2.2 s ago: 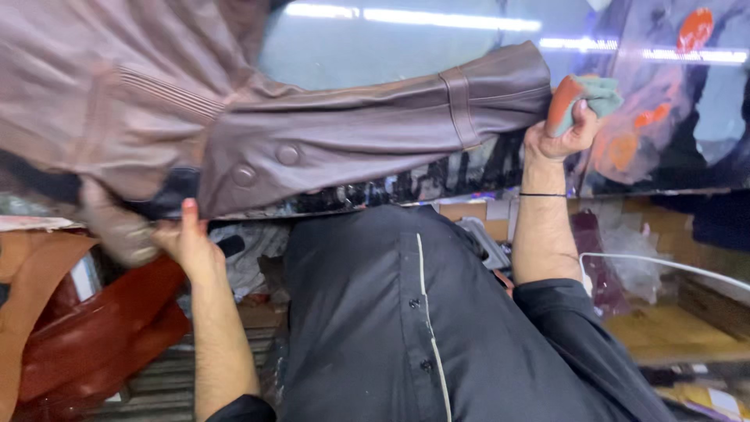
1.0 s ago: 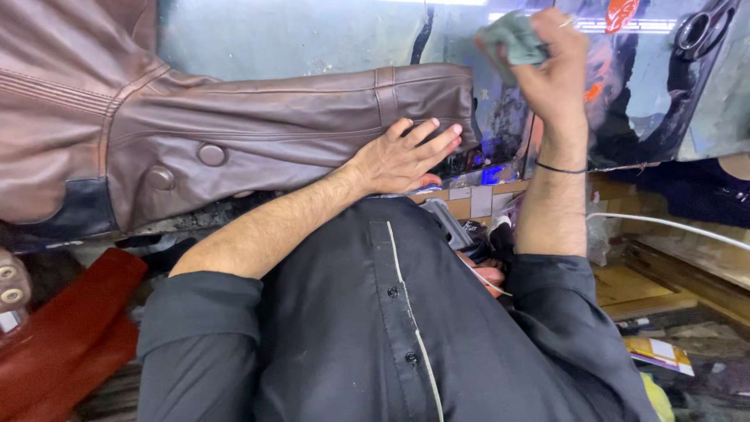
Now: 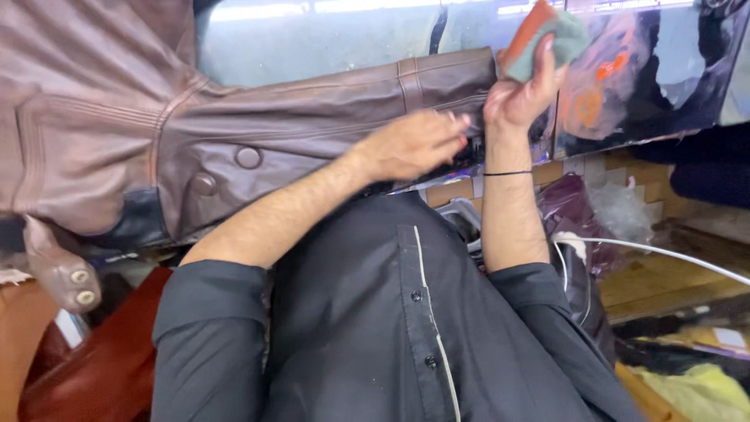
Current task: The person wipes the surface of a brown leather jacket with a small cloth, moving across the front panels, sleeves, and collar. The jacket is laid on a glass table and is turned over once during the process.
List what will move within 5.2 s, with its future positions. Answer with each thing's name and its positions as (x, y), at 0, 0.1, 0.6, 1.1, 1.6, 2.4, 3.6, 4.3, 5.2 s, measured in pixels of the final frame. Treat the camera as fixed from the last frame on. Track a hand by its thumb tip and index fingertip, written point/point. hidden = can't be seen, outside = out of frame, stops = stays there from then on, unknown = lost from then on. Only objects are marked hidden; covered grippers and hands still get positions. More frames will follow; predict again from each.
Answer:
brown leather jacket: (146, 117) (139, 106) (132, 97) (131, 108) (128, 117) (144, 120) (122, 103) (126, 89) (125, 58)
small green cloth with orange stain: (544, 39) (546, 53) (486, 113) (436, 91) (497, 95) (449, 96) (425, 112) (449, 101) (461, 132)
left hand: (441, 153)/(464, 128) (414, 143)/(436, 102) (390, 152)/(390, 84) (389, 158)/(385, 76) (401, 171)/(422, 132) (399, 198)/(431, 163) (348, 133)/(356, 93) (298, 124)/(305, 95) (280, 75)/(301, 57)
right hand: (552, 45)/(557, 26) (561, 51)/(564, 35) (473, 113)/(488, 104) (440, 98)/(450, 86) (499, 98)/(505, 78) (444, 106)/(433, 96) (423, 119)/(431, 105) (439, 105)/(449, 99) (479, 124)/(470, 120)

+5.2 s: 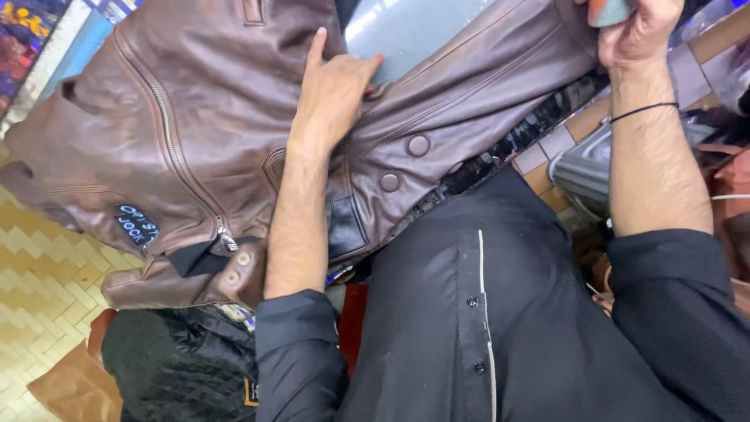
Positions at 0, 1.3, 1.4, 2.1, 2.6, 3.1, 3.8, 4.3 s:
brown leather jacket: (267, 141) (311, 143) (313, 142) (314, 141) (310, 142) (275, 204) (290, 208) (294, 183)
small green cloth with orange stain: (611, 11) (475, 55) (515, 5) (491, 64) (488, 55) (385, 145) (349, 172) (405, 113)
left hand: (369, 85)/(380, 56) (463, 114)/(427, 30) (464, 116)/(427, 31) (434, 128)/(399, 55) (390, 149)/(361, 116) (368, 192)/(313, 156) (366, 192)/(318, 153) (390, 191)/(381, 166)
right hand: outside (486, 52)/(488, 33) (507, 15)/(517, 4) (506, 59)/(489, 61) (502, 56)/(486, 52) (402, 146)/(373, 147) (360, 175)/(340, 177) (421, 112)/(399, 117)

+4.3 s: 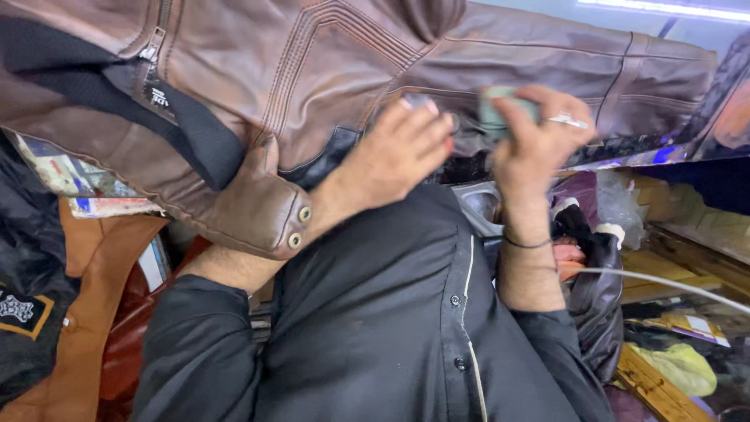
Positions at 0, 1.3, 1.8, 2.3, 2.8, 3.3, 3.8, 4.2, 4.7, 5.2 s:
brown leather jacket: (328, 70) (359, 56) (374, 60) (373, 59) (371, 63) (372, 59) (385, 57) (383, 61) (384, 51) (381, 46)
small green cloth with orange stain: (502, 110) (533, 126) (602, 138) (541, 126) (544, 110) (595, 98) (583, 114) (598, 100) (530, 87) (529, 63)
left hand: (425, 163)/(443, 136) (421, 174)/(439, 162) (457, 181)/(477, 170) (474, 187)/(493, 181) (466, 189)/(484, 185) (464, 189)/(479, 187) (468, 189)/(489, 183) (444, 175)/(467, 161) (457, 176)/(464, 170) (450, 177)/(460, 170)
right hand: (514, 121)/(496, 108) (552, 132)/(536, 123) (598, 145)/(593, 126) (554, 134)/(540, 122) (571, 121)/(568, 101) (588, 111)/(583, 87) (608, 116)/(602, 103) (603, 122)/(617, 89) (533, 105)/(527, 72) (521, 83)/(517, 63)

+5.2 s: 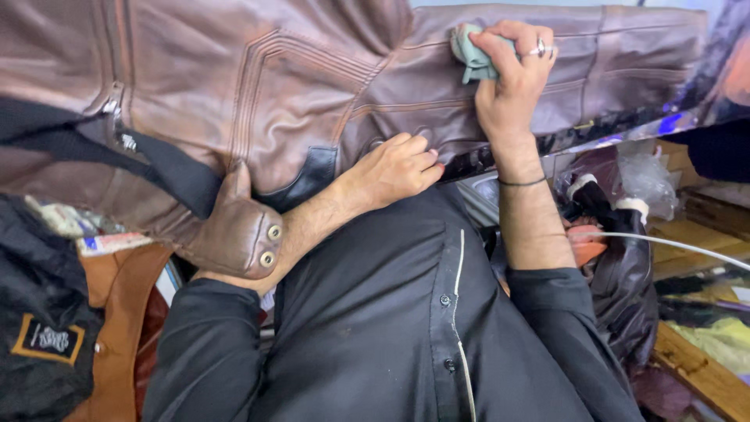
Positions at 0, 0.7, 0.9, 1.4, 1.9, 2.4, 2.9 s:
brown leather jacket: (328, 70) (299, 90) (304, 89) (297, 67) (305, 63) (312, 58) (332, 59)
small green cloth with orange stain: (473, 52) (388, 85) (429, 97) (457, 91) (453, 49) (544, 76) (588, 90)
left hand: (424, 178)/(432, 169) (420, 177)/(426, 169) (422, 178)/(427, 171) (414, 116)/(428, 68) (410, 126)/(388, 47) (410, 129)/(391, 46) (412, 130)/(399, 52)
right hand: (472, 73)/(460, 54) (399, 91)/(374, 88) (446, 96)/(423, 92) (481, 103)/(468, 77) (453, 70)/(436, 50) (557, 100)/(556, 69) (594, 113)/(597, 79)

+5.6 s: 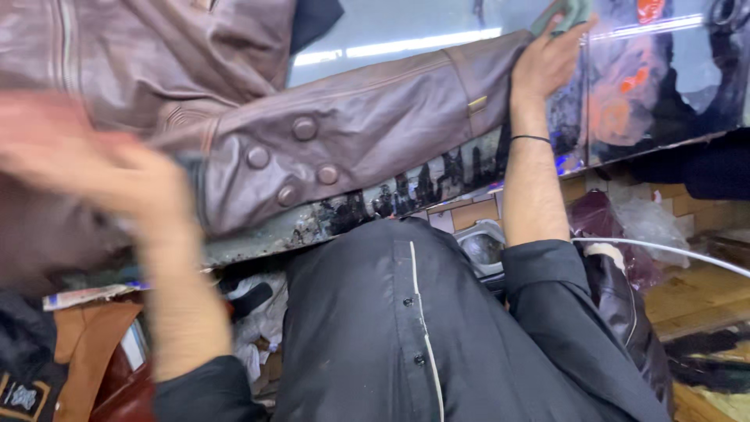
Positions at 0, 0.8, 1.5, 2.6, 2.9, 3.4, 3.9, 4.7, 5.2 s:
brown leather jacket: (199, 123) (228, 122) (237, 137) (234, 144) (236, 143) (240, 151) (244, 152) (251, 145) (266, 143)
small green cloth with orange stain: (565, 14) (559, 95) (570, 79) (563, 36) (557, 55) (553, 158) (560, 149) (591, 62) (538, 81)
left hand: (108, 126)/(53, 105) (479, 141)/(478, 92) (480, 131)/(478, 77) (514, 155)/(510, 98) (513, 156)/(507, 100) (507, 157)/(499, 100) (504, 155)/(497, 99) (481, 155)/(472, 96) (482, 151)/(471, 89)
right hand: (563, 9)/(607, 9) (564, 103)/(558, 92) (563, 80)/(571, 65) (554, 47)/(561, 40) (557, 68)/(562, 52) (572, 149)/(545, 142) (557, 150)/(563, 132) (569, 69)/(582, 63) (540, 85)/(553, 73)

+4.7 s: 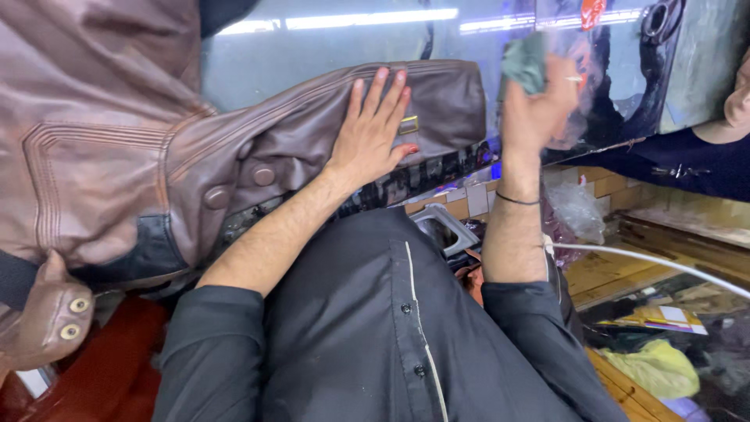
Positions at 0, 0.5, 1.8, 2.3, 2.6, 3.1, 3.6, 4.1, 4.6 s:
brown leather jacket: (141, 135) (163, 132) (140, 126) (154, 128) (152, 129) (152, 127) (157, 132) (162, 141) (178, 122)
small green cloth with orange stain: (524, 63) (473, 78) (500, 115) (443, 116) (441, 93) (481, 110) (472, 150) (481, 157) (465, 160)
left hand: (416, 151)/(407, 87) (417, 147)/(405, 79) (407, 137)/(421, 108) (414, 147)/(413, 78) (413, 149)/(412, 75) (411, 152)/(409, 75) (416, 159)/(413, 77) (412, 157)/(409, 79) (402, 156)/(400, 81)
right hand: (503, 68)/(515, 63) (474, 82)/(487, 71) (485, 118)/(499, 109) (456, 118)/(469, 109) (462, 100)/(471, 79) (463, 123)/(469, 102) (472, 157)/(478, 148) (470, 162)/(479, 158) (457, 168)/(471, 157)

